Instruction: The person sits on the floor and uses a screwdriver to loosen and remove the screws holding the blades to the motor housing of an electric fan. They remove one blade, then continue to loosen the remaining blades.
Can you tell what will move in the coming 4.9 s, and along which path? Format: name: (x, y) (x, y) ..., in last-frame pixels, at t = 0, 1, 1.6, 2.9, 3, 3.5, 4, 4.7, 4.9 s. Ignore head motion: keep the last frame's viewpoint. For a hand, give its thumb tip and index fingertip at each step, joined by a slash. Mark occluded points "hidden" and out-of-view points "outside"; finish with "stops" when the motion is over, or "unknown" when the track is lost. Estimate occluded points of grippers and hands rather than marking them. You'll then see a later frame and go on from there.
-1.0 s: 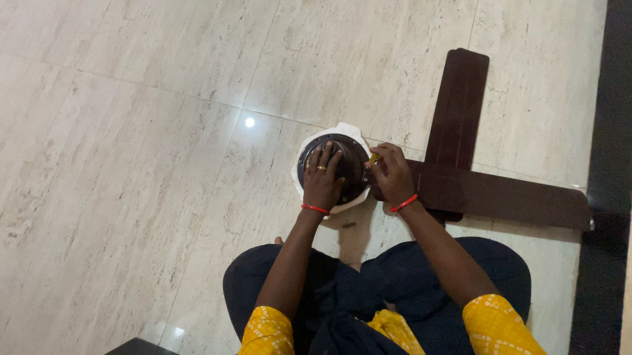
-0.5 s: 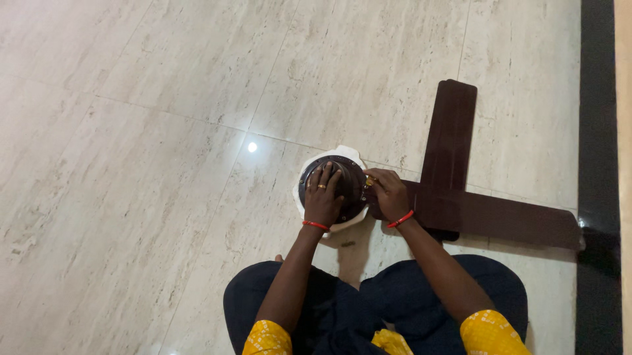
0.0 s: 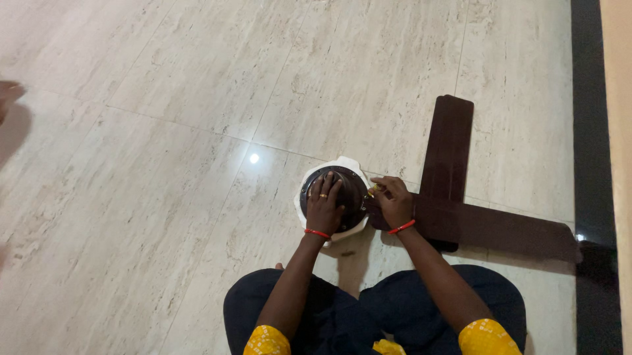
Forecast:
left hand: (342, 208)/(339, 181) (339, 211)/(314, 177) (338, 209)/(314, 177) (338, 209)/(314, 177) (337, 209)/(314, 177) (339, 199)/(312, 172) (346, 208)/(339, 178) (344, 210)/(338, 180) (345, 213)/(333, 180)

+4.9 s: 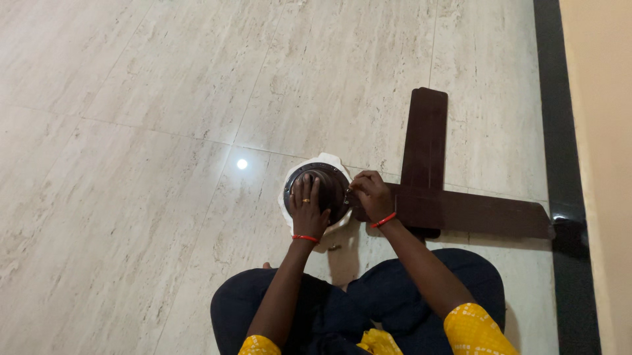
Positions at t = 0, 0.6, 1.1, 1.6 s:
left hand: (330, 212)/(316, 179) (344, 220)/(344, 191) (352, 234)/(353, 209) (347, 234)/(350, 216)

